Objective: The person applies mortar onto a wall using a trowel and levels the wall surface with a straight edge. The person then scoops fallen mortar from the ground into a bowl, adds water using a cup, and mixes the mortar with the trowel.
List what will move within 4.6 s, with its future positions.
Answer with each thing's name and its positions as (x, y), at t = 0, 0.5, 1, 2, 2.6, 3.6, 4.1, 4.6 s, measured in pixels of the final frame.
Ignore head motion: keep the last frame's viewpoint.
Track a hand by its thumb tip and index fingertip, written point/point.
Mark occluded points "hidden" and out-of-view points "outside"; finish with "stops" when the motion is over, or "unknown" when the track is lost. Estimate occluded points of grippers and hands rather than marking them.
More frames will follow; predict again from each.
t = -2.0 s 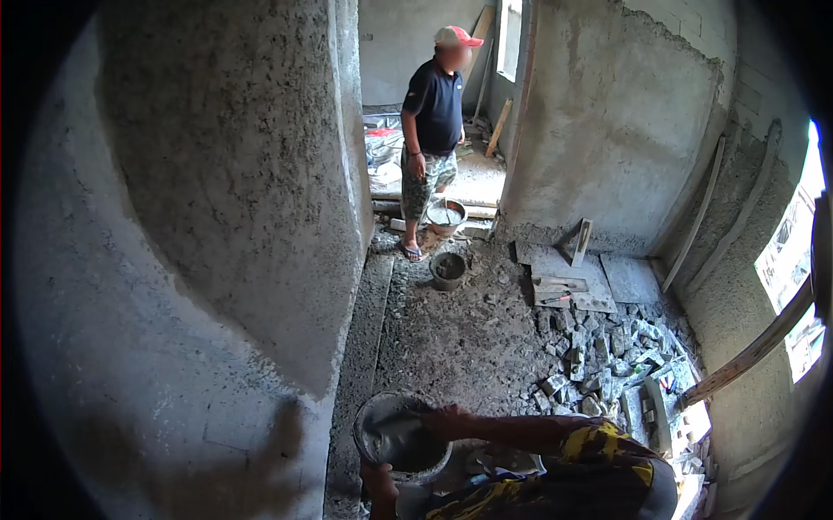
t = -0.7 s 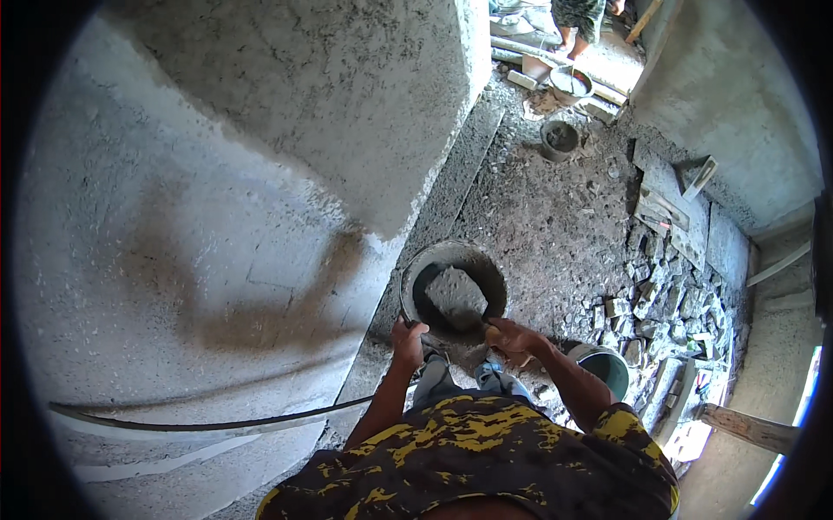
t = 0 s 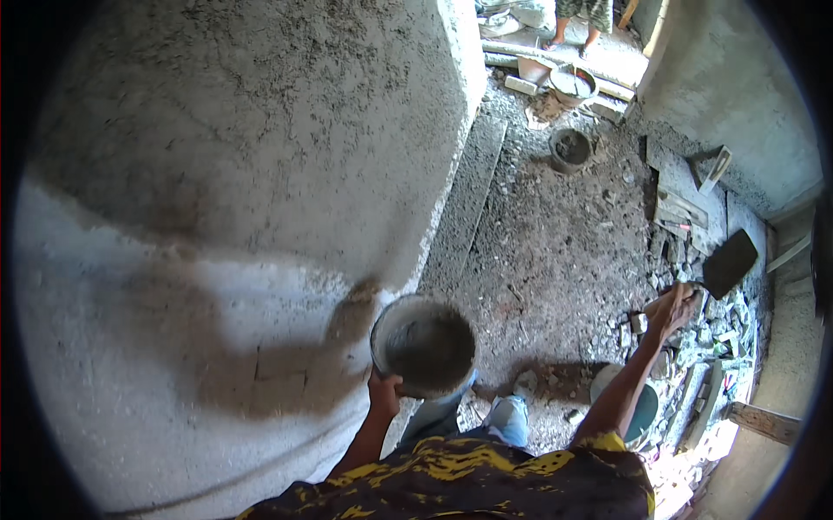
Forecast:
mortar bucket: (423, 346) (408, 342) (469, 296) (392, 369) (382, 388) (387, 377) (356, 384) (403, 318)
trowel with wooden handle: (709, 279) (398, 234) (481, 303) (698, 300) (408, 365) (660, 282) (355, 323) (427, 299)
left hand: (399, 381)/(391, 358) (374, 358)/(364, 341) (443, 327)/(438, 314) (376, 410)/(360, 388) (367, 420)/(359, 403) (369, 416)/(355, 395) (347, 416)/(335, 397) (383, 345)/(377, 326)
right hand: (682, 280)/(686, 286) (391, 276)/(402, 268) (502, 317)/(511, 319) (663, 277)/(668, 285) (427, 384)/(426, 373) (627, 293)/(628, 287) (360, 360)/(367, 355) (445, 318)/(445, 317)

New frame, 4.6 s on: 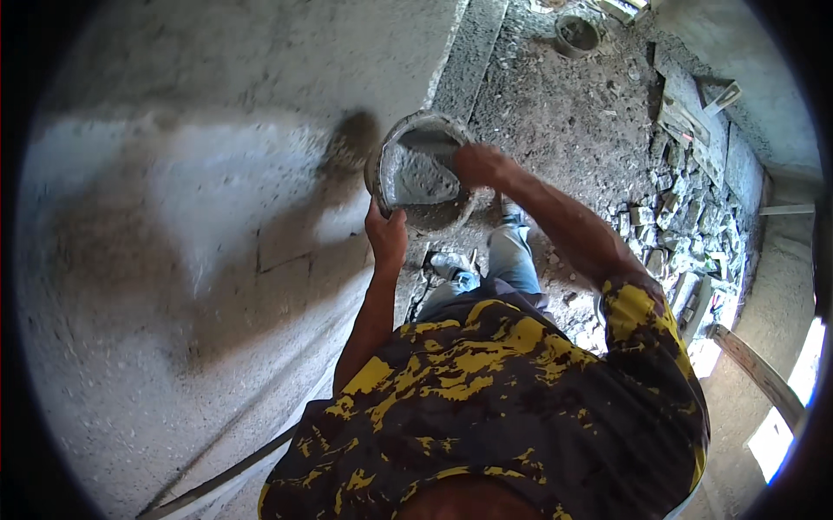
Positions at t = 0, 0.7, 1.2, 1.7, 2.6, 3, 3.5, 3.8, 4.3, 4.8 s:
mortar bucket: (423, 173) (483, 72) (443, 136) (427, 129) (465, 47) (437, 85) (435, 132) (440, 102) (464, 81) (433, 111)
trowel with wooden handle: (445, 152) (541, 84) (645, 37) (459, 114) (544, 58) (690, 37) (454, 133) (455, 112) (469, 130) (607, 40)
left hand: (402, 205)/(393, 185) (468, 111)/(448, 87) (423, 186)/(398, 168) (400, 170)/(389, 153) (445, 86)/(430, 70) (426, 122)/(405, 111) (422, 162)/(406, 149) (422, 141)/(408, 121) (433, 117)/(420, 94) (417, 151)/(397, 136)
right hand: (468, 173)/(466, 173) (584, 76)/(568, 83) (586, 13)/(591, 18) (485, 126)/(488, 121) (582, 53)/(572, 57) (659, 10)/(663, 19) (494, 129)/(492, 122) (482, 114)/(485, 113) (500, 117)/(500, 127) (591, 29)/(592, 31)

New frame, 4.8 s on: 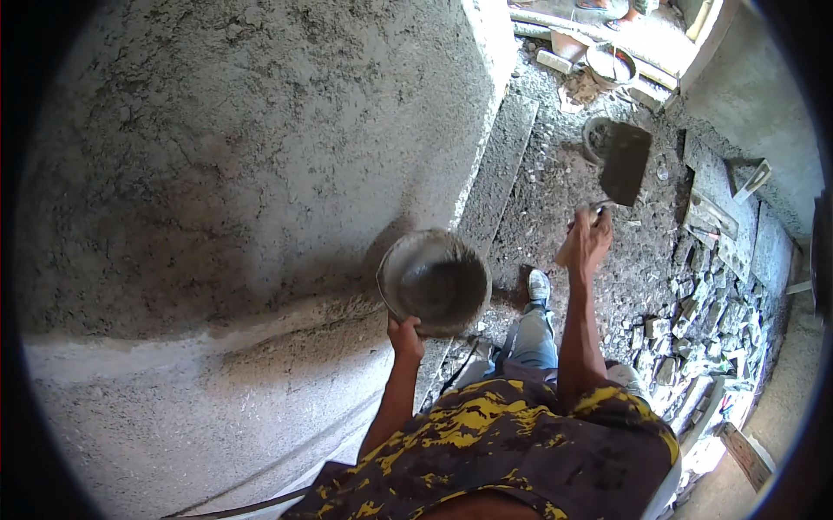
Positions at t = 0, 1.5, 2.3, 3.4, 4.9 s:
mortar bucket: (433, 282) (475, 251) (462, 240) (512, 332) (582, 258)
trowel with wooden handle: (612, 192) (474, 275) (595, 108) (542, 338) (542, 338)
left hand: (415, 321)/(401, 304) (432, 274)/(428, 244) (439, 283)/(426, 269) (489, 354)/(483, 343) (397, 472)/(396, 479)
right hand: (582, 211)/(585, 209) (488, 284)/(480, 288) (529, 126)/(531, 127) (586, 393)/(593, 389) (613, 338)/(616, 335)

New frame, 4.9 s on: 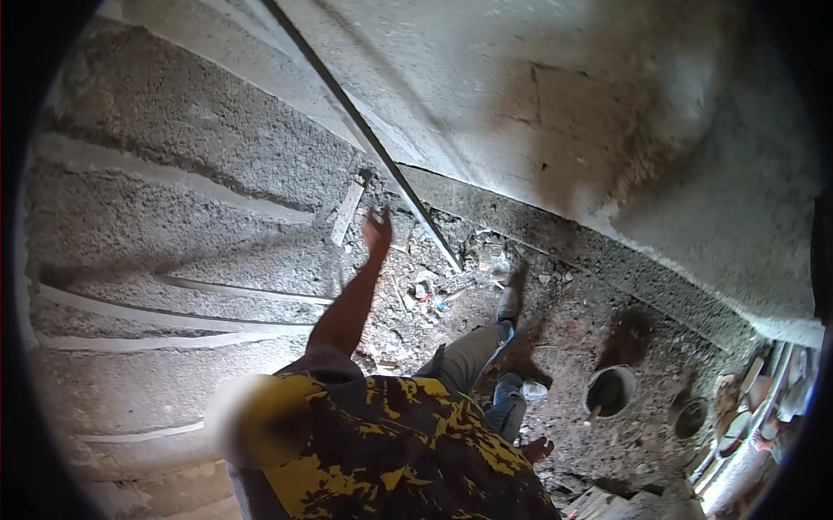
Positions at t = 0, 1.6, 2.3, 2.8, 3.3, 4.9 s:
long metal straight edge: (371, 140) (500, 239) (608, 313) (646, 296) (684, 288) (657, 256)
left hand: (402, 206)/(387, 203) (151, 130)/(162, 118) (463, 209)/(468, 213) (568, 213)/(571, 218) (610, 228)/(611, 226) (587, 205)/(586, 203)
right hand: (546, 439)/(548, 440) (639, 375)/(635, 353) (723, 370)/(716, 366) (745, 358)/(741, 354) (763, 334)/(760, 332) (761, 311)/(755, 309)

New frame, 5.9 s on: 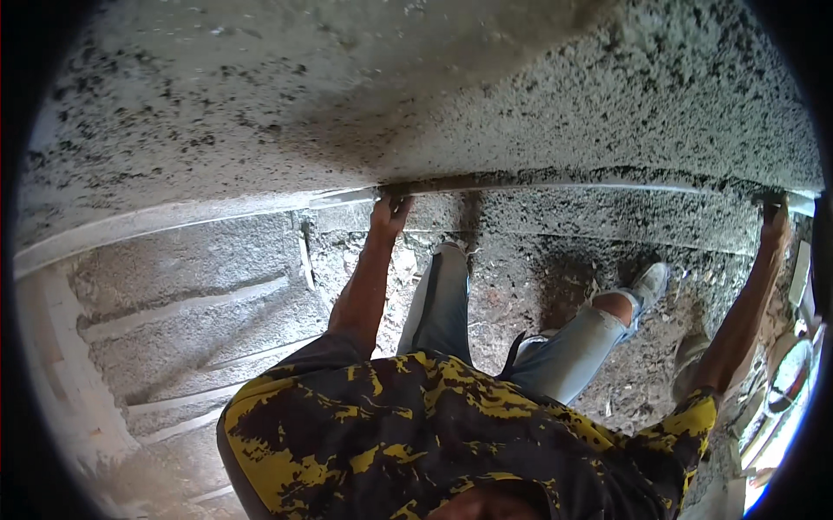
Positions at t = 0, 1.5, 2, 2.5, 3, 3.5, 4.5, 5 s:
long metal straight edge: (573, 179) (628, 172) (639, 178) (752, 192) (772, 202) (768, 186) (637, 166) (581, 159)
left hand: (398, 191)/(400, 185) (394, 198)/(393, 188) (423, 194)/(417, 183) (399, 198)/(394, 186) (402, 194)/(397, 182) (374, 197)/(372, 186) (334, 201)/(329, 188) (303, 197)/(304, 186)
right hand: (774, 200)/(783, 191) (770, 172)/(767, 181) (806, 201)/(793, 208) (803, 193)/(789, 205) unknown

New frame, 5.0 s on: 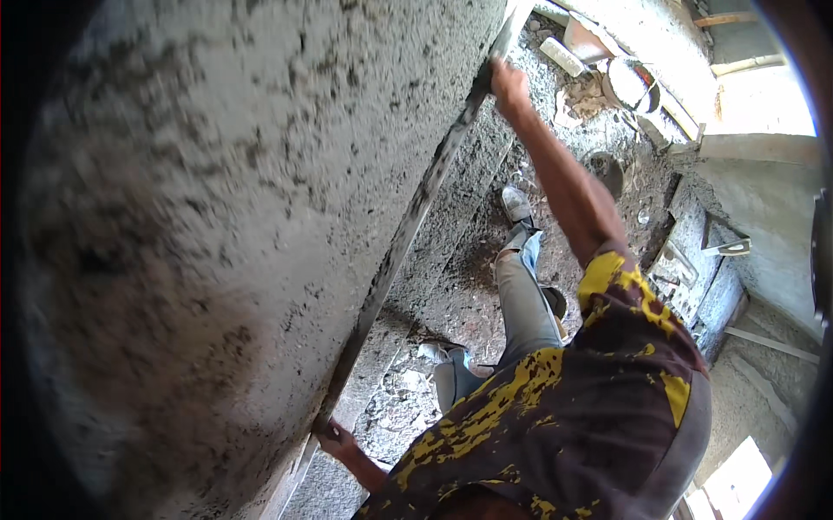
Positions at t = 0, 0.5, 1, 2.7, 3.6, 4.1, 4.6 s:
long metal straight edge: (404, 240) (389, 263) (371, 269) (332, 452) outside (413, 487) (438, 277)
left hand: (324, 423)/(315, 419) (320, 435)/(310, 432) (316, 445)/(308, 439) unknown
right hand: (491, 56)/(492, 70) (476, 77)/(480, 88) (470, 46)/(479, 39) (439, 234)/(436, 240) (498, 288)/(489, 295) (506, 220)/(494, 229) (516, 119)/(512, 116)

